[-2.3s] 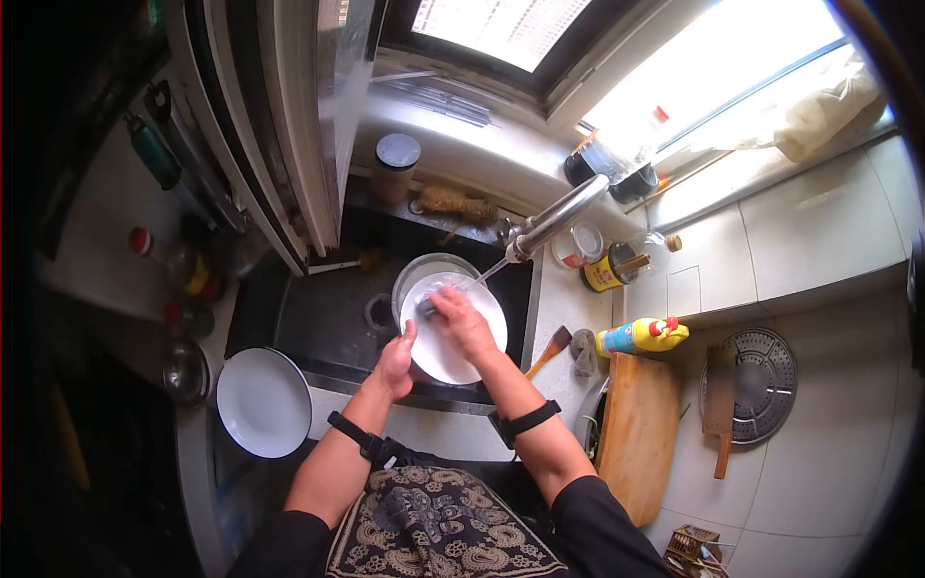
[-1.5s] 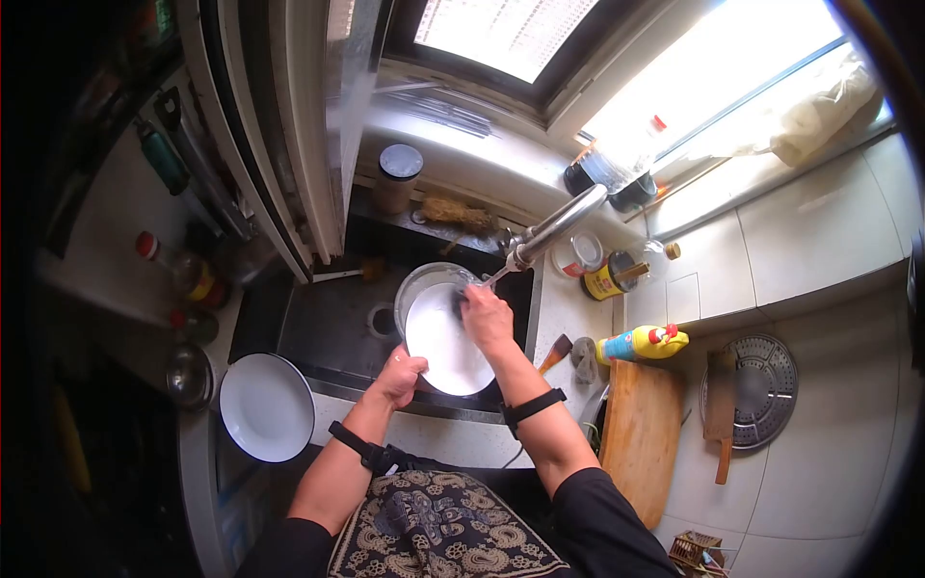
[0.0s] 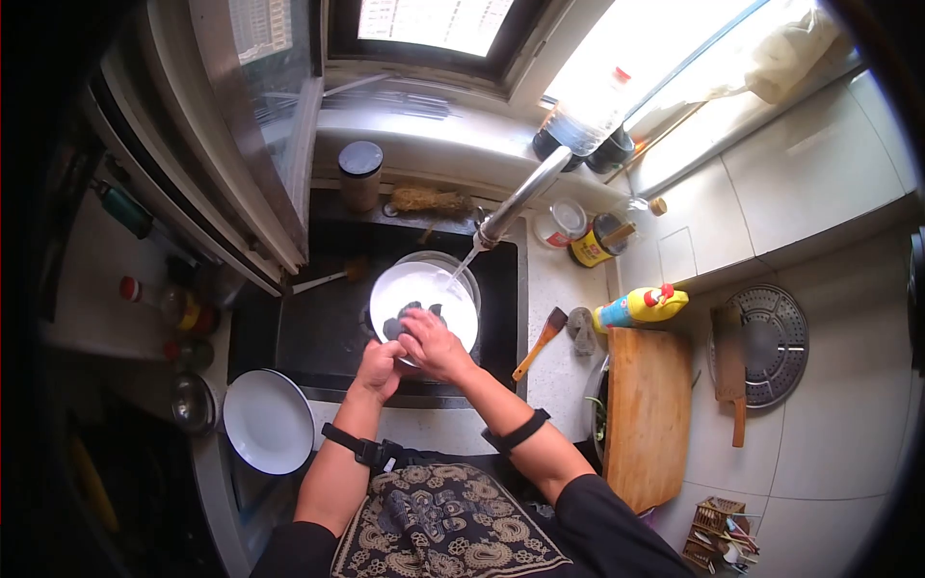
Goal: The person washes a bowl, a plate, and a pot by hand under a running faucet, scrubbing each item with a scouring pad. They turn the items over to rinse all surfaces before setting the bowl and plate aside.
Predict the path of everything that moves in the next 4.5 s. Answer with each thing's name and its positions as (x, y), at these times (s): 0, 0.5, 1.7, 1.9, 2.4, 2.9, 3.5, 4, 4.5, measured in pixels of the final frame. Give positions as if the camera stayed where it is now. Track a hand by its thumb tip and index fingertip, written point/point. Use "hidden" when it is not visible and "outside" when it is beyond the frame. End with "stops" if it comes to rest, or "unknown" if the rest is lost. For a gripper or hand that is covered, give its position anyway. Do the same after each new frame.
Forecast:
white bowl: (422, 308) (415, 312) (421, 331) (415, 335) (426, 310) (422, 308) (438, 313) (411, 293) (446, 326)
dark gray scouring pad: (408, 321) (419, 343) (408, 303) (402, 310) (421, 288) (465, 304) (477, 281) (452, 303) (443, 276)
left hand: (402, 349)/(410, 329) (390, 314)/(402, 314) (414, 326)/(418, 308) (418, 337)/(422, 322) (412, 317)/(423, 305) (409, 330)/(410, 310) (401, 317)/(411, 300) (380, 315)/(390, 296) (419, 322)/(422, 304)
right hand: (409, 339)/(409, 322) (421, 354)/(423, 339) (402, 327)/(404, 296) (405, 311)/(404, 293) (403, 328)/(396, 305) (465, 297)/(458, 292) (478, 277)/(473, 272) (450, 298)/(462, 290) (402, 315)/(402, 293)

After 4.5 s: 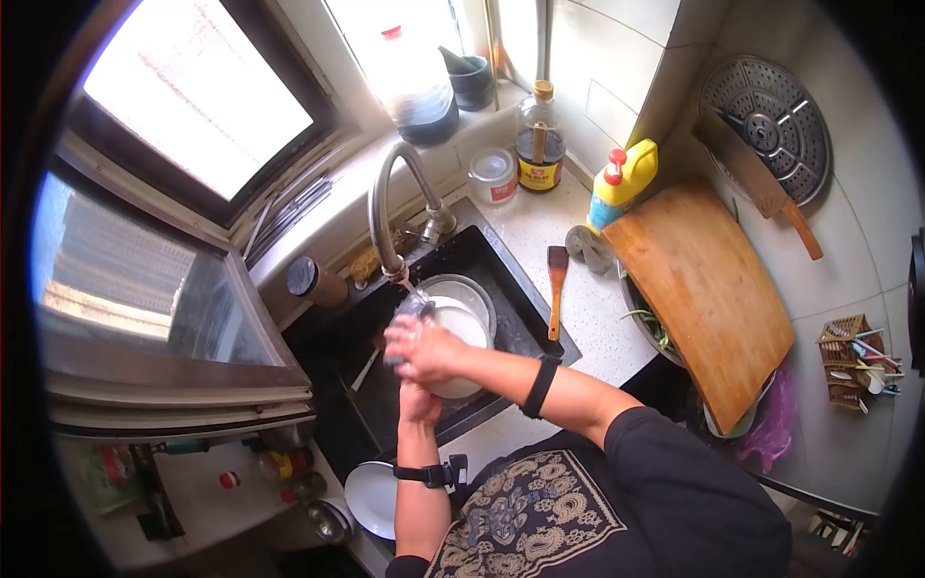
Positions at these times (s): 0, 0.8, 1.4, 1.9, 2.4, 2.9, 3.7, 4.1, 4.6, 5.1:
white bowl: (448, 347) (424, 337) (431, 332) (430, 339) (418, 347) (381, 356) (362, 498) (380, 504) stops
dark gray scouring pad: (412, 314) (447, 320) (461, 341) (453, 345) (455, 357) (491, 340) (487, 349) (485, 342) (487, 321) (483, 331)
left hand: (420, 362)/(419, 344) (417, 375)/(426, 358) (403, 360)/(415, 343) (403, 369)/(415, 349) (400, 369)/(388, 352) (366, 383)/(347, 359) (340, 525)/(344, 513) (365, 533)/(370, 523) (381, 533)/(371, 532) (372, 482)/(359, 472)
right hand: (401, 369)/(393, 350) (439, 321)/(435, 311) (471, 373)/(459, 371) (455, 372)/(439, 350) (462, 359)/(450, 348) (487, 333)/(484, 323) (485, 339)/(480, 335) (482, 332)/(477, 330) (469, 303)/(479, 309) (473, 316)/(460, 299)

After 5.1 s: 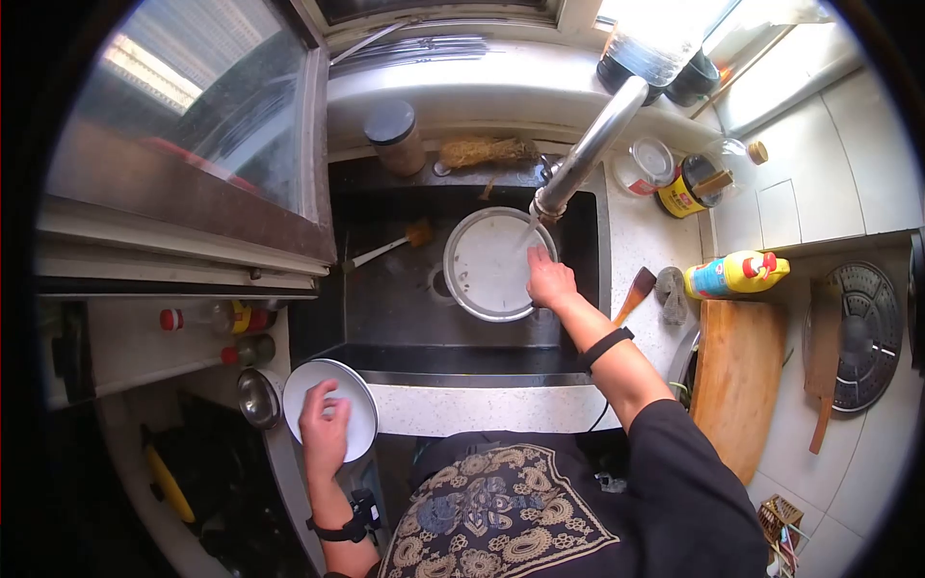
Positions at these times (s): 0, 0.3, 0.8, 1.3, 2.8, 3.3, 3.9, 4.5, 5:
white deep plate with red mark underneath: (499, 264) (499, 264) (499, 264) (501, 265) (502, 281) (493, 292) (487, 295) (477, 283) (472, 285)
dark gray scouring pad: (535, 299) (531, 298) (527, 277) (543, 288) (559, 311) (462, 315) (499, 318) (517, 266) (506, 304)
left hand: (343, 403)/(332, 384) (429, 352)/(428, 328) (484, 297)/(467, 278) (494, 291)/(470, 277) (467, 293)/(485, 284) (446, 293)/(470, 286) (443, 294)/(460, 280) (428, 284)/(444, 269) (428, 284)/(445, 272)
right hand: (536, 278)/(533, 252) (532, 275)/(534, 245) (526, 269)/(545, 241) (537, 263)/(549, 255) (559, 278)/(562, 273) (485, 328)/(467, 306) (499, 325)/(513, 323) (521, 288)/(527, 276) (510, 316)/(517, 307)

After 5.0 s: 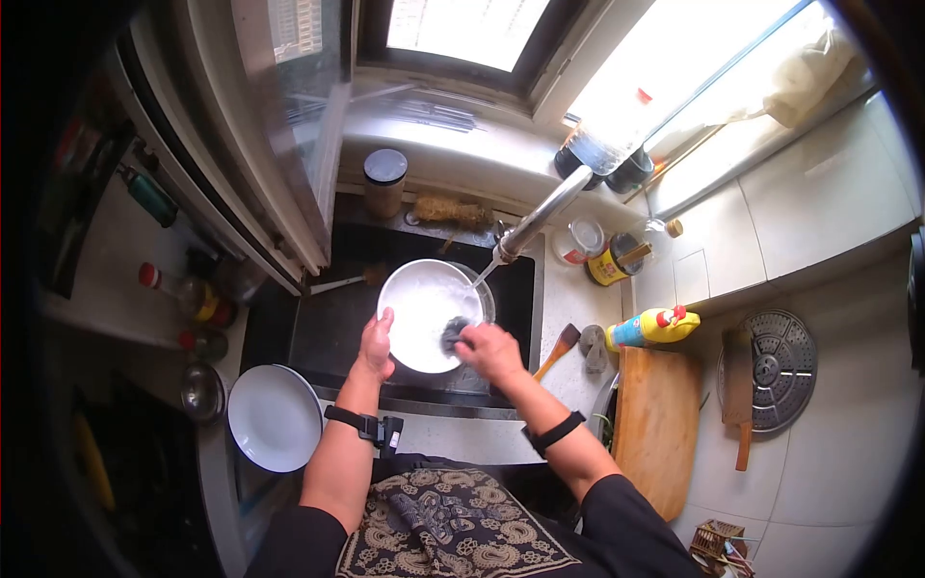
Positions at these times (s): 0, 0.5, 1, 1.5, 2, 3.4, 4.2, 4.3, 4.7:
white deep plate with red mark underneath: (429, 315) (461, 349) (430, 302) (451, 302) (438, 309) (461, 335) (471, 319) (472, 327) (460, 315)
dark gray scouring pad: (455, 335) (424, 313) (483, 342) (506, 306) (469, 348) (448, 300) (501, 282) (475, 271) (486, 276)
left hand: (393, 308)/(406, 303) (425, 349)/(438, 331) (401, 327)/(407, 303) (409, 313)/(421, 329) (412, 299)/(430, 290) (462, 323)/(466, 313) (458, 336)/(464, 321) (460, 334)/(465, 320) (439, 328)/(447, 310)
right hand: (458, 346)/(464, 340) (434, 332)/(427, 319) (486, 321)/(484, 325) (487, 312)/(489, 296) (457, 360)/(463, 325) (453, 302)/(449, 289) (498, 278)/(493, 279) (472, 279)/(471, 275) (482, 273)/(481, 269)

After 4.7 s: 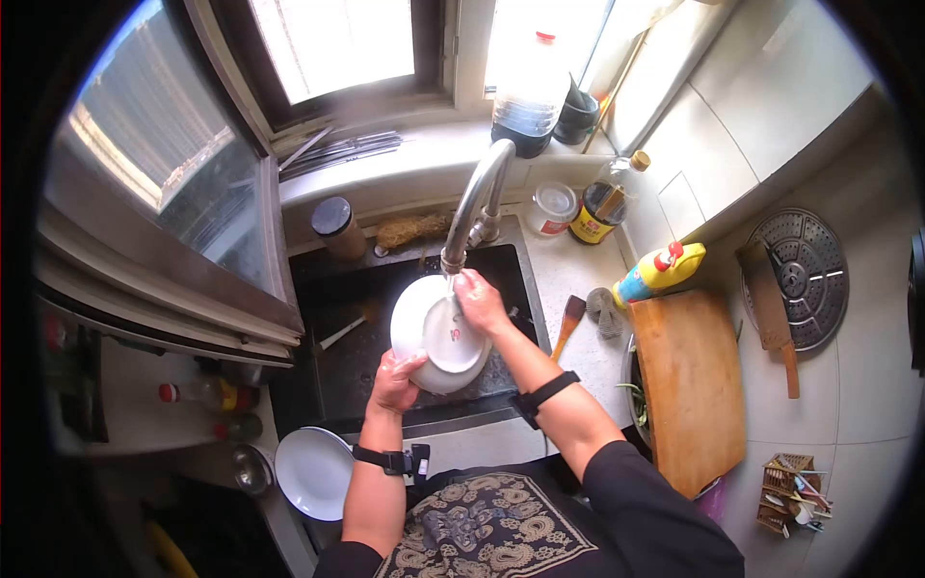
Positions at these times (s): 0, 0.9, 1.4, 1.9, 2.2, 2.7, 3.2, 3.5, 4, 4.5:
white deep plate with red mark underneath: (439, 334) (428, 325) (430, 329) (421, 327) (421, 330) (422, 333) (452, 337) (445, 338) (454, 331) (442, 330)
dark gray scouring pad: (460, 283) (432, 336) (431, 336) (459, 314) (481, 332) (468, 319) (411, 342) (478, 299) (423, 338) (494, 312)
left hand: (422, 354)/(426, 333) (413, 347)/(416, 323) (412, 352)/(414, 326) (401, 357)/(402, 329) unknown
right hand: (453, 283)/(453, 278) (432, 332)/(432, 307) (429, 340)/(431, 315) (455, 309)/(459, 295) (482, 314)/(480, 306) (481, 271)/(473, 289) (404, 355)/(398, 330) (467, 294)/(470, 289) (420, 347)/(420, 331) (493, 304)/(485, 300)

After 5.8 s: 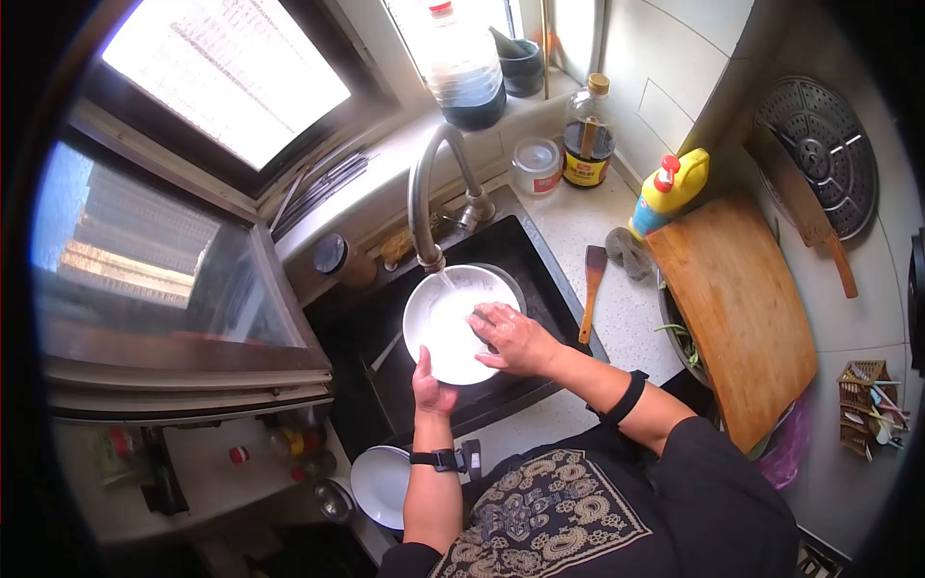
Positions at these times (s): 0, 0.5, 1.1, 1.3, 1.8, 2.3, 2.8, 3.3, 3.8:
white deep plate with red mark underneath: (460, 324) (468, 330) (443, 326) (449, 332) (459, 319) (445, 351) (387, 435) (393, 494) (391, 490)
dark gray scouring pad: (481, 327) (457, 305) (488, 340) (506, 330) (518, 338) (489, 392) (450, 424) (503, 367) (517, 316)
left hand: (420, 345)/(442, 328) (422, 351)/(446, 333) (406, 350)/(427, 329) (419, 355)/(433, 337) (439, 351)/(436, 329) (429, 379)/(418, 354) (374, 469)/(368, 456) (390, 522)/(386, 518) (387, 520)/(366, 524)
right hand: (483, 353)/(473, 320) (464, 323)/(449, 305) (496, 351)/(489, 345) (503, 340)/(497, 321) (494, 338)/(498, 336) (457, 374)/(461, 384) (429, 421)/(437, 422) (482, 359)/(493, 361) (507, 315)/(510, 296)

